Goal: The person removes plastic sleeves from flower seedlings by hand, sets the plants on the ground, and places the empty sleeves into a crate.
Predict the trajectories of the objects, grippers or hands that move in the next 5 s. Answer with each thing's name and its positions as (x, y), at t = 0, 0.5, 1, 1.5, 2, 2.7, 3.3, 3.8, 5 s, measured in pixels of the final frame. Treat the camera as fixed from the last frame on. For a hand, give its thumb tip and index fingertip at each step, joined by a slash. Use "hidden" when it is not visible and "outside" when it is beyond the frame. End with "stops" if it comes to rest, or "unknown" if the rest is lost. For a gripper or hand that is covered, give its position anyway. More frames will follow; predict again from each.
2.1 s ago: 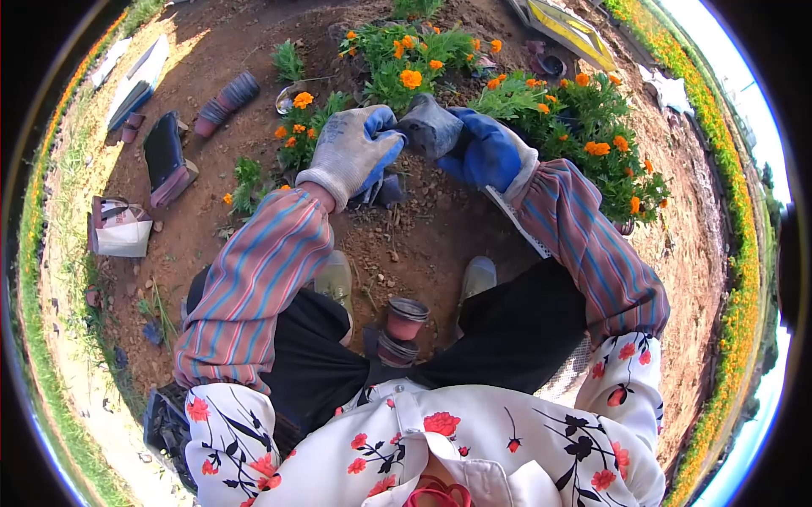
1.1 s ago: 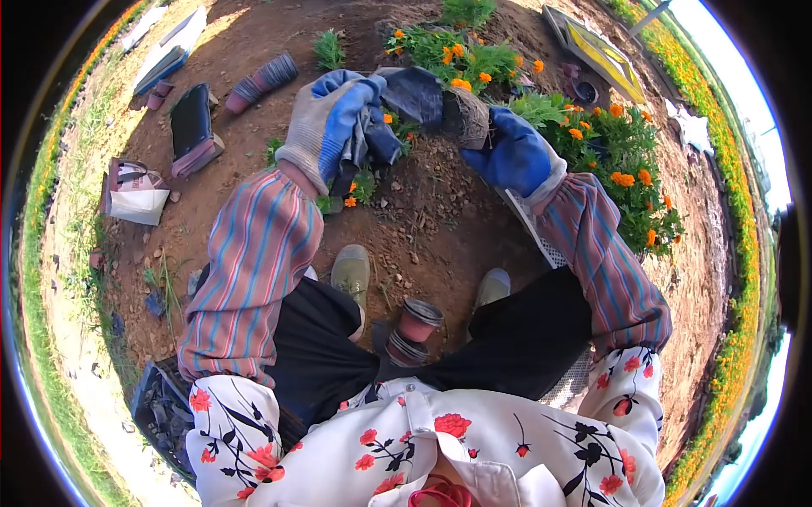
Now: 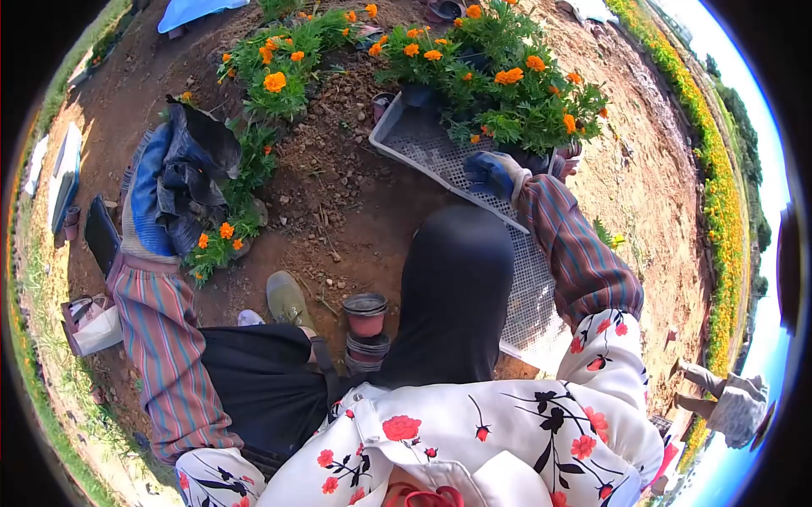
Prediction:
bunch of crumpled black plastic sleeves: (197, 165) (269, 166) (283, 183) (279, 180) (285, 190) (307, 223) (293, 208) (204, 193) (260, 182)
orange marigold seedling: hidden hidden hidden (481, 95) (490, 98) (376, 63) (363, 85) (382, 80) hidden
left hand: (162, 147)/(178, 120) (245, 136)/(262, 119) (269, 136)/(286, 130) (260, 137)/(276, 129) (273, 132)/(285, 142) (285, 136)/(322, 128) (279, 152)/(284, 144) (174, 157)/(178, 153) (242, 133)/(260, 129)
right hand: (474, 155)/(466, 159) (451, 113)/(442, 117) (446, 131)/(441, 133) (450, 95)/(464, 96) (478, 97)/(482, 97) (324, 110)/(303, 120) (308, 104)/(287, 116) (340, 77)/(324, 80) (247, 177)/(258, 159)

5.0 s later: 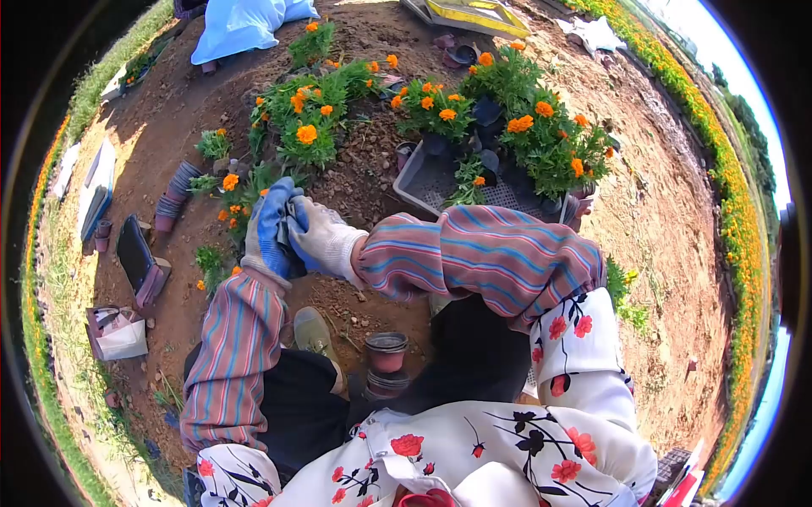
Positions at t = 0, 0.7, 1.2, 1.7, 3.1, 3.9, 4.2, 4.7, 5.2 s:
bunch of crumpled black plastic sleeves: (294, 228) (297, 241) (295, 251) (313, 281) (272, 278) (136, 270) (143, 244) (212, 226) (275, 226)
orange marigold seedling: (444, 114) (444, 114) (479, 147) (363, 160) (392, 141) (255, 204) (256, 199) (274, 201) (274, 201)
left hand: (279, 184)/(294, 180) (288, 193)/(294, 183) (291, 197)/(295, 182) (317, 229)/(324, 200) (272, 226)/(268, 220) (103, 247)/(103, 226) (118, 237)/(121, 215) (179, 189)/(195, 173) (256, 177)/(266, 165)
right hand: (283, 223)/(293, 207) (486, 167)/(492, 150) (488, 163)/(489, 163) (353, 201)/(337, 198) (340, 160)/(329, 169) (231, 203)/(233, 211) (251, 197)/(258, 200) (473, 159)/(483, 159) (469, 178)/(464, 174)

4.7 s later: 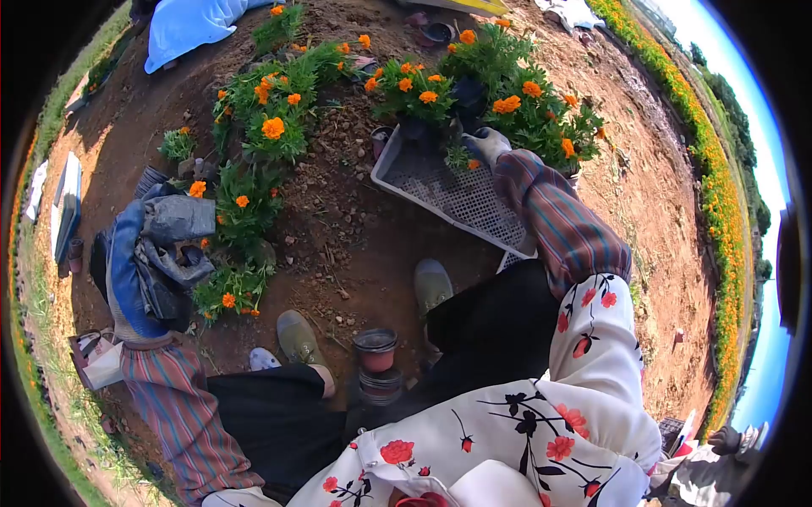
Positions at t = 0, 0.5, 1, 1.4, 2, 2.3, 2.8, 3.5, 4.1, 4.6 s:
bunch of crumpled black plastic sleeves: (175, 253) (245, 247) (316, 280) (260, 286) (105, 428) (174, 328) (251, 282) (271, 299) (268, 318) (307, 336)
small marigold sprig: (461, 158) (447, 159) (332, 224) (287, 177) (379, 124) stops
orange marigold seedling: (416, 95) (416, 95) (416, 95) (416, 95) (416, 95) (416, 95) (402, 111) (466, 146) (497, 162) (579, 173)
left hand: (132, 217)/(149, 193) (216, 192)/(228, 175) (322, 252)/(309, 215) (236, 257)/(230, 236) (80, 416)/(86, 398) (142, 298)/(144, 266) (217, 227)/(226, 214) (232, 243)/(246, 221) (236, 252)/(250, 233) (338, 288)/(320, 239)
right hand: (456, 143)/(466, 142) (453, 164)/(447, 160) (312, 235)/(326, 237) (297, 213)/(294, 220) (384, 188)/(386, 189) (452, 168)/(465, 146) (410, 136)/(419, 97) (456, 169)/(457, 156) (482, 184)/(477, 178) (543, 125)/(512, 108)

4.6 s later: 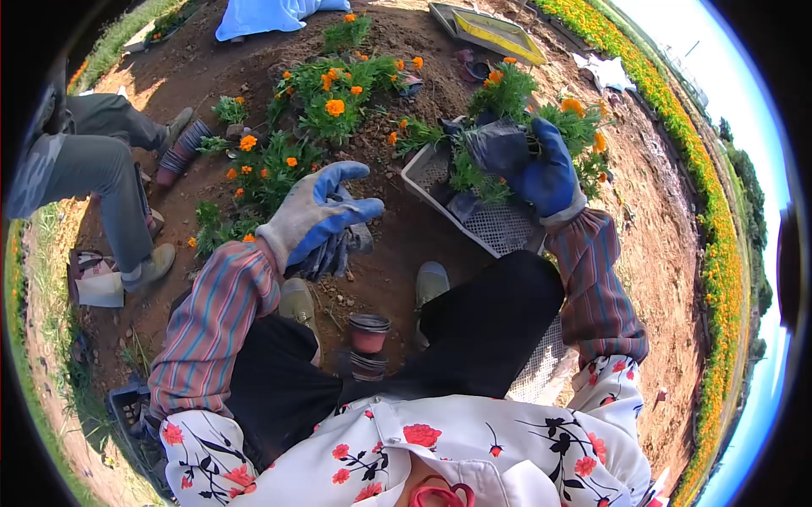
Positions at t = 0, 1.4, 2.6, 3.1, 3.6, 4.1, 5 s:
bunch of crumpled black plastic sleeves: (332, 248) (318, 223) (117, 410) (185, 412) hidden hidden hidden
orange marigold seedling: (552, 137) (403, 110) (379, 117) (411, 131) (375, 170) (355, 191) (200, 181)
left hand: (375, 205)/(366, 178) (326, 166)/(331, 168) (89, 393)/(90, 390) (191, 424)/(182, 418) (204, 404)/(204, 401) (159, 426)/(142, 416) (224, 217)/(217, 206)
right hand: (542, 132)/(522, 119) (368, 110)/(345, 116) (366, 125)/(351, 134) (374, 151)/(360, 164) (352, 188)/(353, 190) (329, 221)/(332, 216) (328, 219)/(329, 224)

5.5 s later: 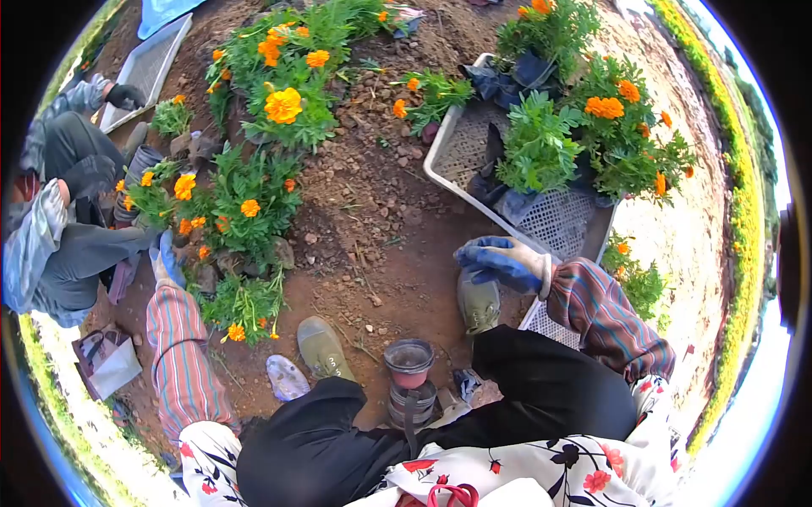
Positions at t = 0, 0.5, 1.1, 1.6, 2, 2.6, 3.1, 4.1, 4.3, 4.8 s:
orange marigold seedling: hidden (557, 174) (589, 194) (468, 246) (442, 244) (435, 240) (401, 226) (395, 255) (398, 250) (381, 263)
black plastic sleeve: (514, 205) (514, 205) (532, 214) (408, 268) (389, 263) (395, 283) (381, 276) (359, 290) (359, 284) (356, 327)
left hand: (168, 235)/(164, 231) (256, 243)/(254, 216) (436, 286)/(437, 269) (400, 264)/(415, 246) (367, 269)/(373, 263) (374, 290)/(383, 283) (367, 294)/(362, 267) (355, 299)/(355, 258) (346, 294)/(345, 260) (355, 308)/(358, 296)
right hand: (478, 250)/(464, 254) (538, 200)/(535, 204) (567, 210)/(555, 196) (431, 255)/(413, 245) (410, 247)/(391, 241) (413, 264)/(392, 265) (400, 253)/(373, 253) (387, 262)/(373, 259) (390, 257)/(377, 251) (383, 273)/(377, 258)

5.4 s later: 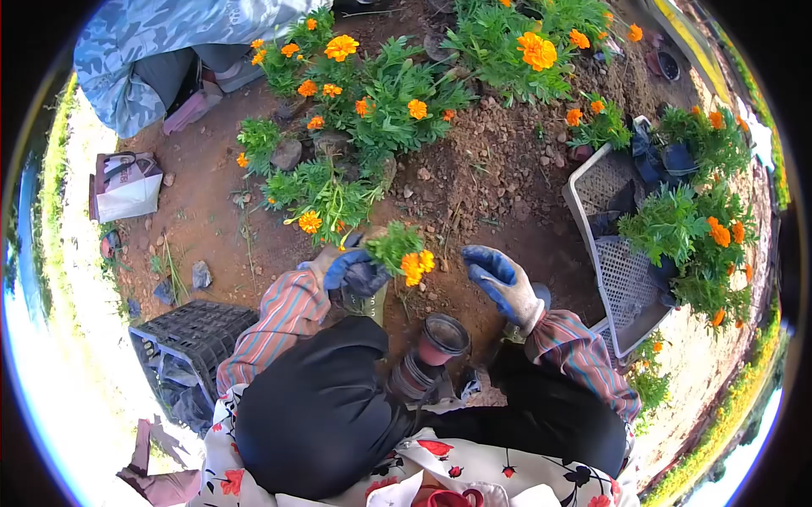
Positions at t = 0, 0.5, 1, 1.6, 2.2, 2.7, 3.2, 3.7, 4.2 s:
orange marigold seedling: (396, 250) (317, 212) stops
leafy green seedling without flowers: (662, 224) (662, 224) (670, 218) (596, 235) (579, 240) (578, 244) (578, 243) (570, 250) (556, 255)
black plastic sleeve: (363, 279) (327, 256) (427, 265) (481, 300) (460, 275) (433, 284) (445, 299) (433, 282) (382, 295)
black plastic sleeve: hidden (607, 226) (612, 228) (523, 295) (510, 288) (499, 268) (503, 259) (483, 240) (424, 246)
dusty black plastic sleeve: hidden (629, 203) (631, 205) (533, 241) (515, 231) (465, 262) (473, 287) (452, 265) hidden
left hand: (373, 256)/(383, 254) (347, 274)/(346, 266) (437, 250)/(439, 247) (521, 265)/(522, 231) (479, 240)/(485, 237) (445, 269)/(438, 262) (471, 272)/(480, 246) (444, 245)/(447, 241) (394, 267)/(393, 251)
right hand: (475, 270)/(469, 254) (625, 263)/(625, 254) (636, 212)/(634, 212) (554, 264)/(542, 242) (537, 253)/(517, 237) (538, 245)/(528, 234) (535, 262)/(527, 229) (536, 249)/(523, 230) (510, 282)/(509, 252)

